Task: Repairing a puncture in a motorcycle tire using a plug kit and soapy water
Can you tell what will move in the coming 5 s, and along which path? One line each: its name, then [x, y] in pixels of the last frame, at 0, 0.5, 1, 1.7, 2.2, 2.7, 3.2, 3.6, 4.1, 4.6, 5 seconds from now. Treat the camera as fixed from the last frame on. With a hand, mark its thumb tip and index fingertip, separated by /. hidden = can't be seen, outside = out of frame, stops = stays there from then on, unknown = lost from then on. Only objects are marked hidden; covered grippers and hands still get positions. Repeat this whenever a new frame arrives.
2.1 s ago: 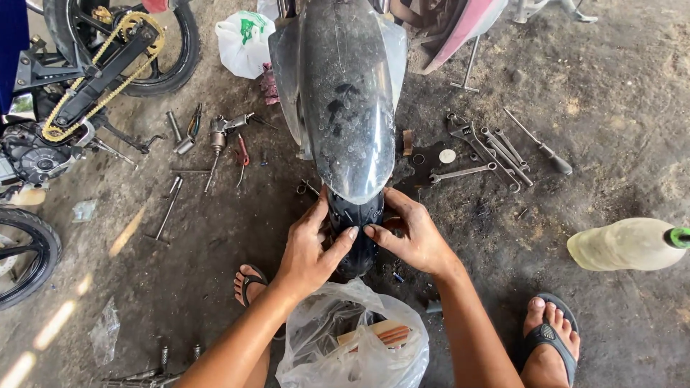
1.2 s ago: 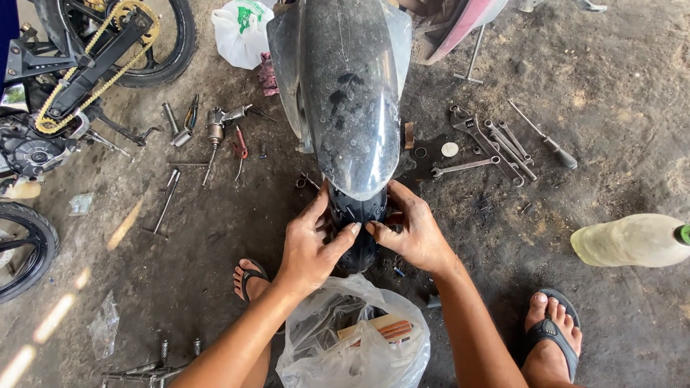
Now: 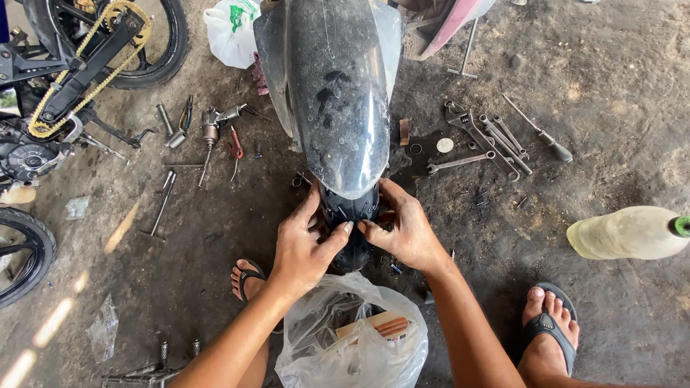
left hand: [350, 232]/[324, 181] [350, 229]/[323, 180] [348, 232]/[323, 182] [351, 238]/[325, 181] [359, 212]/[325, 171] [364, 228]/[321, 170] [371, 235]/[318, 167] [376, 241]/[319, 167] [376, 250]/[315, 165] stops

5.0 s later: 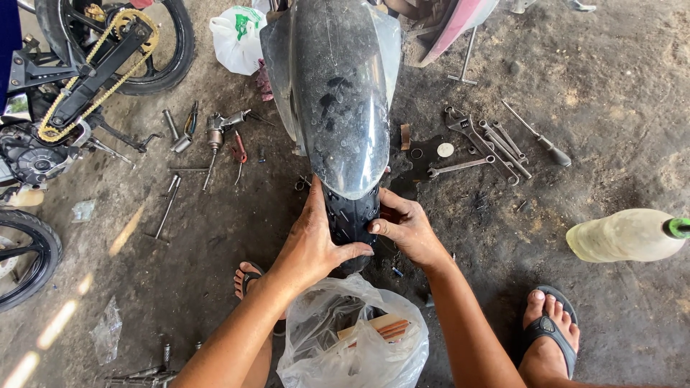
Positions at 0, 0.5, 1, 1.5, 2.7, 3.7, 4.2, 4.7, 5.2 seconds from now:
left hand: [377, 249]/[320, 169] [377, 249]/[320, 169] [372, 252]/[318, 175] [375, 251]/[319, 174] [358, 238]/[323, 175] [353, 242]/[322, 181] stops
right hand: [366, 230]/[364, 191] [365, 230]/[364, 192] [364, 231]/[363, 193] [365, 232]/[364, 192] [365, 241]/[362, 198] [364, 243]/[361, 199] [363, 244]/[360, 201] [363, 243]/[361, 201] [361, 239]/[358, 206]

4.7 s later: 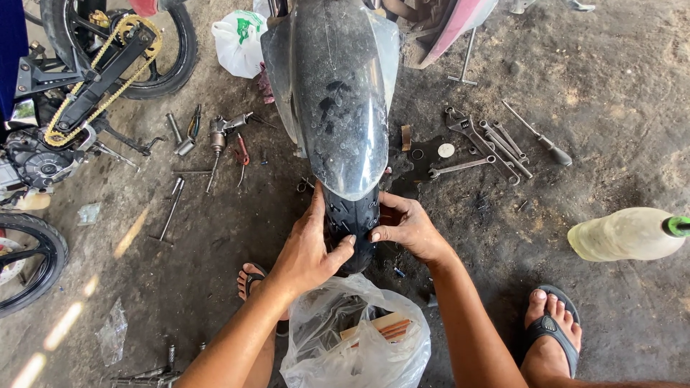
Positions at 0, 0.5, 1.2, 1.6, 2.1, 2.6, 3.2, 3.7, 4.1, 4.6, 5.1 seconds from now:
T-handle tire reamer with black grip: [433, 301] [433, 301] [433, 301] [433, 301] [433, 301] [457, 301] [413, 239] [399, 316] [377, 295] [407, 232] [178, 351]
left hand: [352, 241]/[322, 180] [353, 236]/[324, 183] [355, 233]/[333, 188] [356, 233]/[333, 183] [363, 236]/[336, 184] [363, 231]/[334, 182] [362, 230]/[336, 178] [360, 230]/[335, 178] [360, 231]/[335, 179] [361, 230]/[337, 171] [367, 233]/[348, 170]
right hand: [365, 242]/[362, 200] [363, 237]/[360, 205] [361, 229]/[361, 207] [369, 228]/[366, 204] [440, 245]/[442, 244] [464, 279]/[467, 280] [432, 219]/[428, 207] [440, 270]/[438, 266] [416, 248]/[419, 241] [471, 172]/[446, 163] [368, 268]/[425, 204]

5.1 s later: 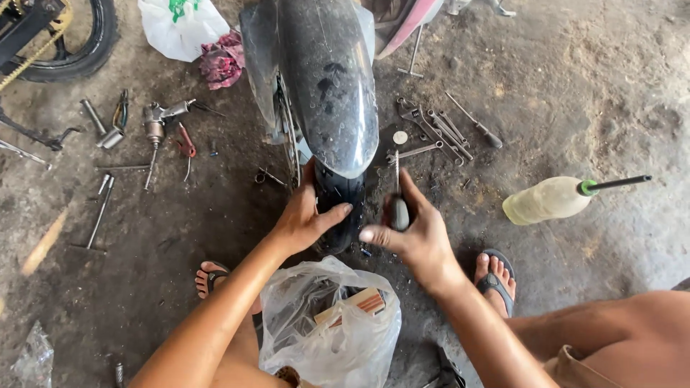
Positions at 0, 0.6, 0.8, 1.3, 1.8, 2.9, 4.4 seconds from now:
T-handle tire reamer with black grip: [399, 203] [399, 233] [397, 239] [402, 231] [398, 232] [387, 244] [408, 241]
left hand: [354, 205]/[325, 152] [351, 225]/[327, 160] [352, 225]/[323, 160] [350, 226]/[322, 161] [350, 223]/[325, 160] [352, 228]/[321, 163] [348, 230]/[328, 168]
right hand: [363, 233]/[398, 177] [378, 269]/[378, 244] [375, 274]/[374, 249] [374, 270]/[369, 242] [371, 274]/[366, 238] [363, 280]/[364, 243] [375, 266]/[356, 244]

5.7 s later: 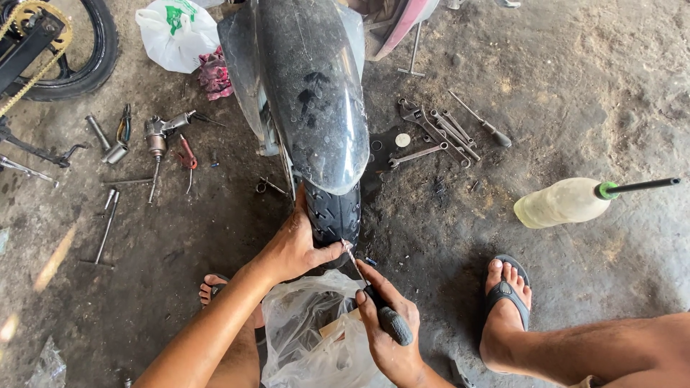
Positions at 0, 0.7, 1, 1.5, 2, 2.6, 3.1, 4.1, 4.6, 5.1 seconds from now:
T-handle tire reamer with black grip: [379, 302] [398, 295] [406, 282] [396, 285] [395, 282] [389, 275] [366, 296] [369, 294] [332, 223] [367, 231]
motorcycle front wheel with black tire: [331, 213] [330, 216] [332, 217] [333, 216] [334, 215] [335, 223] [335, 226] [338, 227] [341, 210] [343, 193]
left hand: [342, 245]/[323, 183] [344, 253]/[315, 188] [341, 254]/[323, 200] [341, 267]/[317, 213] [334, 268]/[325, 224] [326, 258]/[327, 226] [325, 255]/[325, 226] [330, 259]/[332, 228] unknown
right hand: [358, 295]/[359, 267] [378, 285]/[380, 256] [390, 272]/[388, 250] [381, 275]/[381, 253] [378, 275]/[380, 251] [369, 276]/[382, 240] [351, 293]/[358, 256] [364, 302]/[362, 264] [494, 276]/[505, 268] [363, 250]/[369, 240]

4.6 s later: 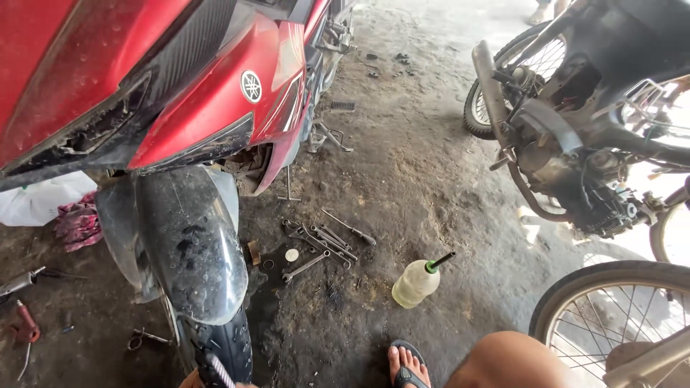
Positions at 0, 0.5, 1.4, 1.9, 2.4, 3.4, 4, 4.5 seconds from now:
T-handle tire reamer with black grip: [219, 372] [260, 367] outside outside outside [296, 356] stops
motorcycle front wheel with black tire: [227, 352] [228, 331] [222, 328] [229, 330] [219, 331] [220, 297] stops
right hand: [387, 372]/[393, 360] outside/[263, 377] outside outside outside [268, 359]/[274, 341] stops

